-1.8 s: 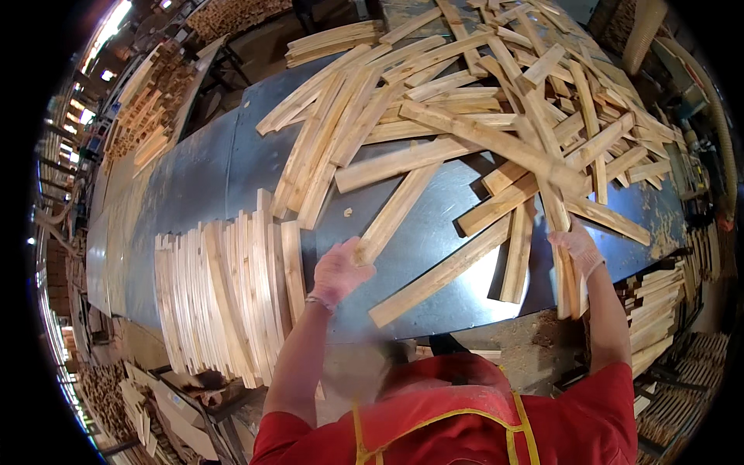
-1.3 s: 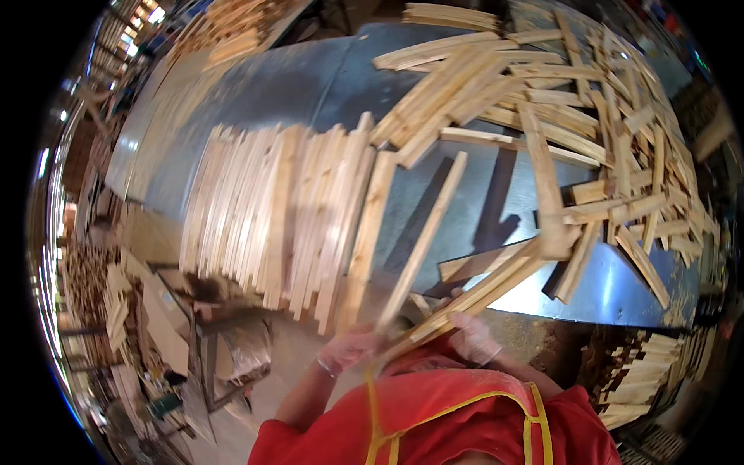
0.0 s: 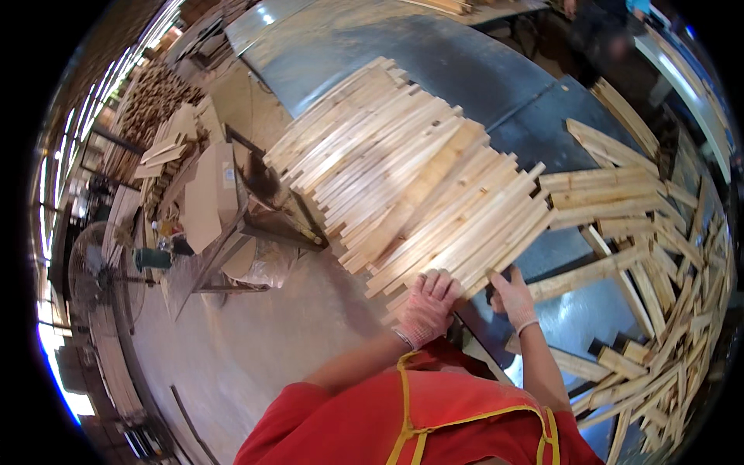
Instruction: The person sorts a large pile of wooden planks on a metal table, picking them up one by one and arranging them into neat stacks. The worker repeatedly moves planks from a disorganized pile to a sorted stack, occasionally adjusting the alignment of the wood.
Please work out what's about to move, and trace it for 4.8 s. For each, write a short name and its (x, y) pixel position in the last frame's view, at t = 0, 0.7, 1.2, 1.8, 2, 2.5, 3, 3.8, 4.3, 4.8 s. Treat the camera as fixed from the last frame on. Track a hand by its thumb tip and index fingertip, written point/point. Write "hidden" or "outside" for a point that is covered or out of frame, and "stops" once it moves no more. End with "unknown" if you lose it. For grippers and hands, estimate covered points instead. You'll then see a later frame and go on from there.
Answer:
pale wooden plank: (480, 244) (459, 192) (412, 167) (412, 167) (412, 167) hidden hidden hidden hidden hidden
pair of wooden planks: (498, 252) (468, 191) (409, 165) stops
curved wooden plank: (599, 180) (599, 180) (590, 181) (503, 206) (472, 176) (472, 169) (474, 166) (464, 167) (358, 160) (394, 146)
slim curved wooden plank: hidden hidden hidden hidden hidden (541, 240) (541, 240) (541, 240) (541, 240) (519, 274)
left hand: (451, 311)/(458, 283) (409, 260)/(418, 232) (384, 205)/(381, 174) (321, 143)/(310, 138) (289, 126)/(293, 135) (278, 109)/(276, 117) (270, 127)/(277, 134) (271, 98)/(275, 102) (348, 154)/(358, 141) (368, 173)/(366, 167)
right hand: (491, 274)/(502, 269) (434, 219)/(432, 230) (527, 172)/(551, 171) (437, 268)/(463, 253) (416, 238)/(435, 224) (437, 202)/(429, 202) (441, 199)/(437, 202) (441, 208)/(422, 198) (419, 253)/(439, 221) (512, 272)/(545, 279)

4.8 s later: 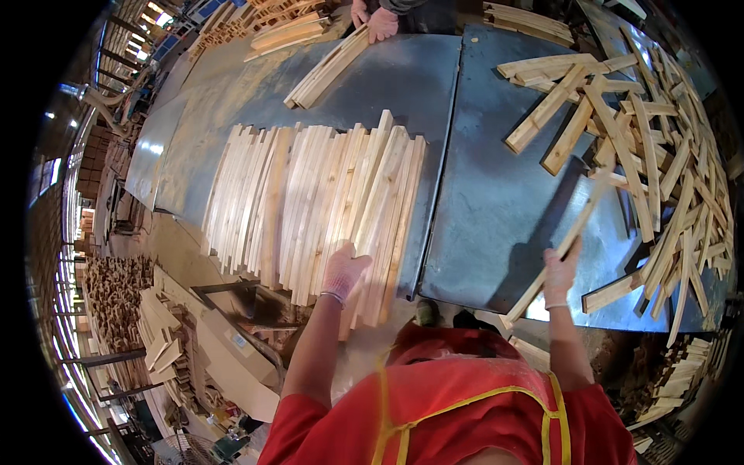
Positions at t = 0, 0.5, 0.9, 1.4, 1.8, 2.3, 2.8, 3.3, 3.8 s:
slim curved wooden plank: (558, 250) (402, 249) (548, 226) (650, 372) (652, 397) (667, 386) (678, 363) (672, 360) (672, 360)
flat wooden plank: hidden hidden (683, 303) (683, 303) (683, 303) (671, 315) (661, 329) (659, 315) (669, 321)
left hand: (365, 258)/(356, 251) (358, 265)/(358, 257) (475, 278)/(477, 250) (575, 315)/(573, 286) (640, 302)/(656, 284) (655, 314)/(668, 302) (652, 314)/(664, 300) (644, 309)/(658, 292) (653, 315)/(662, 306)
right hand: (550, 251)/(577, 234) (391, 275)/(416, 247) (504, 293)/(529, 267) (624, 378)/(634, 385) (640, 399)/(640, 401) (666, 389)/(664, 391) (682, 366)/(680, 371) (664, 400)/(663, 410) (678, 371)/(676, 373)

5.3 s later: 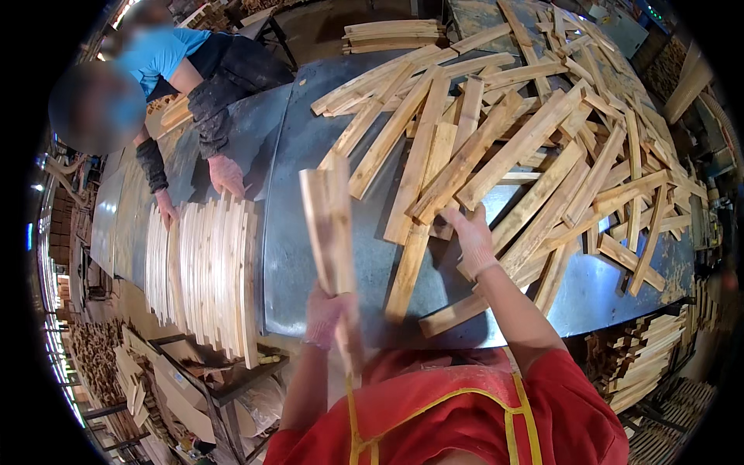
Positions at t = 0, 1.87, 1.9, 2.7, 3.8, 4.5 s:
brown knotty plank: hidden (614, 332) (620, 345) (654, 367) hidden hidden
golden wooden plank: hidden hidden hidden hidden (658, 244) (558, 256)
pale wooden plank: hidden hidden hidden hidden (583, 233) (379, 220)
left hand: (348, 297)/(334, 280) (523, 254)/(520, 223) (521, 245)/(514, 213) (492, 245)/(495, 220) (531, 302)/(520, 287) (412, 305)/(373, 282)
right hand: (451, 208)/(465, 203) (583, 379)/(591, 367) (590, 382)/(597, 371) (650, 374)/(647, 369) (652, 282)/(647, 268) (557, 263)/(564, 243)

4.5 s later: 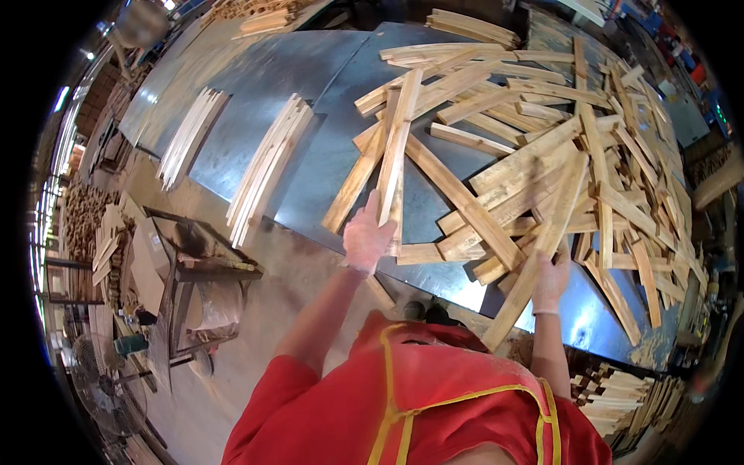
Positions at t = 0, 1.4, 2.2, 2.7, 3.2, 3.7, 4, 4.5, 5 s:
golden wooden plank: (544, 244) (296, 191) hidden hidden hidden hidden hidden hidden hidden
tan curved plank: hidden (284, 173) (266, 140) (218, 159) stops
light wooden plank: hidden (416, 181) (416, 181) (350, 162) (303, 156) (294, 178) (294, 178) hidden hidden
narrow wooden plank: hidden hidden (473, 139) (473, 139) (480, 151) (348, 186) (312, 187) hidden hidden
bundle of aligned planks: hidden (276, 172) (276, 172) (276, 172) (276, 172) (276, 172) (283, 181) (290, 177) (249, 45)
left hand: (396, 226)/(371, 194) (245, 231)/(256, 239) (241, 197)/(245, 179) (322, 220)/(319, 190) (288, 203)/(281, 176) (250, 194)/(249, 199) (257, 205)/(256, 208) (277, 172)/(270, 175) (222, 63)/(219, 54)
right hand: (541, 248)/(553, 237) (347, 171)/(359, 141) (367, 174)/(390, 159) (338, 196)/(360, 186) (497, 157)/(505, 149) (330, 200)/(353, 198) (298, 181)/(334, 176) (300, 170)/(324, 167) (254, 54)/(279, 34)

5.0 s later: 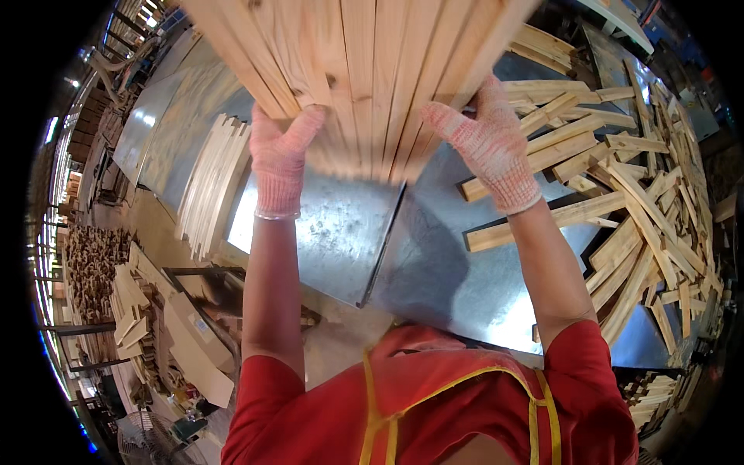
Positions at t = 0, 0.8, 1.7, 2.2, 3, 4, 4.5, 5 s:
bundle of aligned planks: (366, 76) (349, 224) (329, 232) stops
long wooden plank: (546, 221) (546, 221) (548, 227) (367, 248) (384, 253) hidden hidden hidden
broad tan plank: hidden hidden (568, 181) (476, 250) (537, 272) stops
slim wooden plank: hidden hidden hidden hidden (619, 261) (527, 229) (530, 290) (530, 290)
pinkish wooden plank: hidden hidden hidden hidden (612, 223) (612, 223) (612, 223) (613, 199)
left hand: (313, 104)/(292, 82) (322, 229)/(315, 222) (464, 259)/(470, 226) (354, 292)/(343, 273) (362, 280)/(357, 248) (494, 309)/(488, 287) (367, 289)/(355, 255) (482, 314)/(484, 279)
right hand: (423, 114)/(441, 73) (360, 261)/(386, 241) (606, 233)/(608, 206) (466, 285)/(465, 273) (597, 268)/(623, 258) (536, 300)/(542, 283) (573, 266)/(599, 257) (586, 196)/(607, 196)

